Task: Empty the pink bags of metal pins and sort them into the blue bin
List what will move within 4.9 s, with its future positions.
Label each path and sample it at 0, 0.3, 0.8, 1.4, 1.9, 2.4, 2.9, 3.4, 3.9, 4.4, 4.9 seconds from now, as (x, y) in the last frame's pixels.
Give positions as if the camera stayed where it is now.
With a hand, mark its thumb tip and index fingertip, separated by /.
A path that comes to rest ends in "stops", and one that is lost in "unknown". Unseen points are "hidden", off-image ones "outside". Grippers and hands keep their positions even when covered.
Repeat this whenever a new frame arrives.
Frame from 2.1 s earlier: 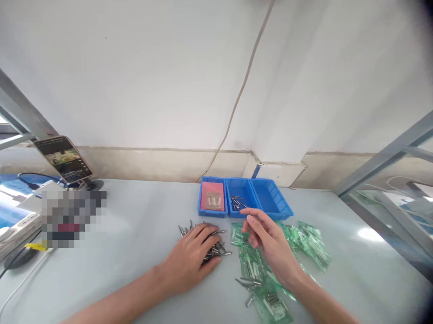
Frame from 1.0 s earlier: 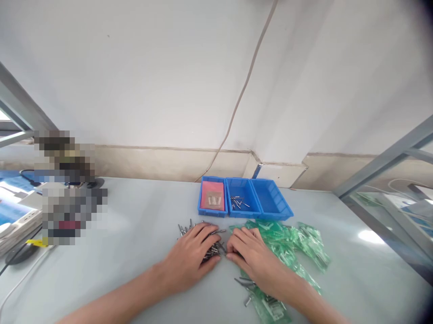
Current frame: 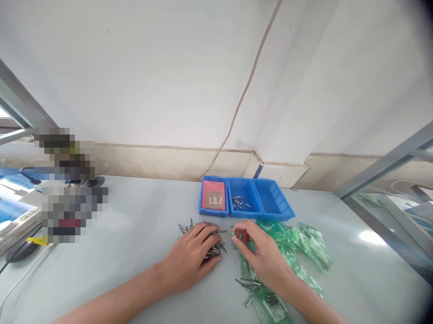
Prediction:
small silver metal pin: (234, 234) (239, 225) (239, 227) (243, 224) (244, 221) (244, 217) (246, 219) (244, 217) (243, 216) (244, 214) (246, 209)
right hand: (237, 237)/(235, 238) (239, 232)/(238, 220) (241, 229)/(237, 218) (248, 224)/(241, 216) (246, 219)/(241, 223) (245, 218)/(243, 225) (245, 221)/(247, 224) (246, 220)/(243, 223) (244, 221)/(246, 224) (248, 216)/(245, 231) (249, 214)/(250, 227)

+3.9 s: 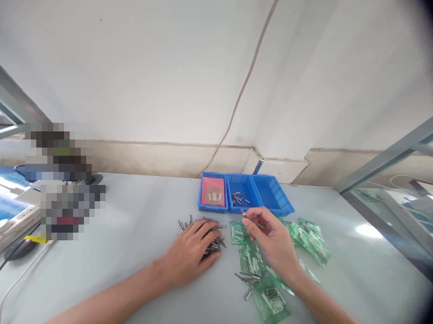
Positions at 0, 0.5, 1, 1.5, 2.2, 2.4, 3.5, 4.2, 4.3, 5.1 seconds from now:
small silver metal pin: hidden hidden hidden hidden (223, 239) (224, 240) (231, 223) (240, 218) (241, 220) (242, 222)
right hand: (244, 217)/(246, 220) (248, 212)/(245, 227) (249, 210)/(250, 223) (234, 231)/(230, 229) (230, 239)/(230, 243) (229, 241)/(228, 243) (238, 225)/(238, 226) (243, 221)/(240, 223) (243, 221)/(242, 223) (243, 222)/(245, 226)

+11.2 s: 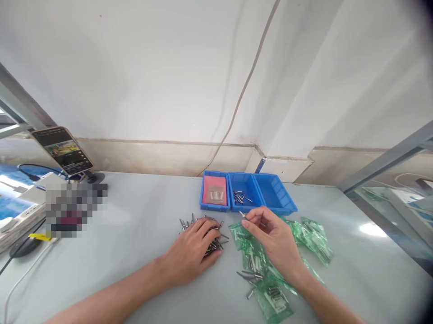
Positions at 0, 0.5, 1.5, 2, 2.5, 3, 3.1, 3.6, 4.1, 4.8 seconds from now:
small silver metal pin: (224, 242) (224, 242) (226, 240) (230, 237) (235, 223) (238, 221) (240, 215) (247, 214) (245, 218) (246, 218)
right hand: (244, 219)/(247, 221) (245, 216)/(243, 225) (230, 241)/(227, 241) (234, 236)/(232, 242) (242, 221)/(248, 229) (242, 220)/(245, 221) (245, 216)/(240, 215) (247, 215)/(245, 216) (242, 219)/(246, 224) (244, 218)/(247, 222)

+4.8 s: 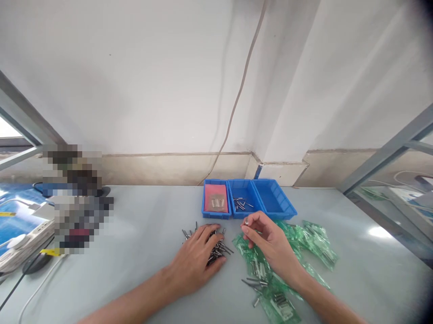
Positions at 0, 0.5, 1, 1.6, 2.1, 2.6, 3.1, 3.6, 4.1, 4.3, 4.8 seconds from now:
small silver metal pin: hidden hidden hidden hidden hidden hidden hidden hidden (226, 252) (226, 251) (233, 245)
left hand: (222, 258)/(225, 241) (222, 257)/(225, 242) (222, 257)/(225, 242) (221, 258)/(224, 241) (221, 258)/(224, 241) (221, 257)/(224, 240) (222, 257)/(224, 241) (222, 257)/(225, 242) (221, 254)/(225, 248) (221, 254)/(223, 251) (222, 253)/(224, 252)
right hand: (244, 224)/(248, 228) (244, 224)/(241, 232) (243, 225)/(246, 229) (246, 222)/(240, 230) (244, 223)/(249, 227) (246, 221)/(241, 228) (244, 221)/(247, 229) (241, 224)/(238, 225) (229, 251)/(230, 252) (229, 252)/(230, 255) (236, 244)/(236, 249)

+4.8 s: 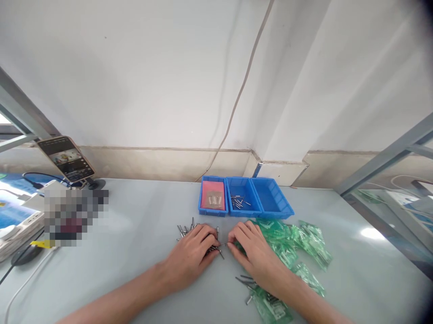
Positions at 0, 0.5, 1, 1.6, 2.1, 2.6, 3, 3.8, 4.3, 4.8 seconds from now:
small silver metal pin: (229, 243) (226, 245) (230, 233) (232, 237) (237, 224) (240, 223) (238, 225) (235, 222) (242, 213) (241, 213)
right hand: (232, 242)/(232, 247) (234, 245)/(235, 252) (237, 233)/(232, 239) (233, 235)/(235, 240) (240, 224)/(237, 234) (238, 224)/(243, 228) (236, 225)/(239, 231) (237, 225)/(242, 228) (246, 216)/(240, 224) (242, 217)/(244, 228)

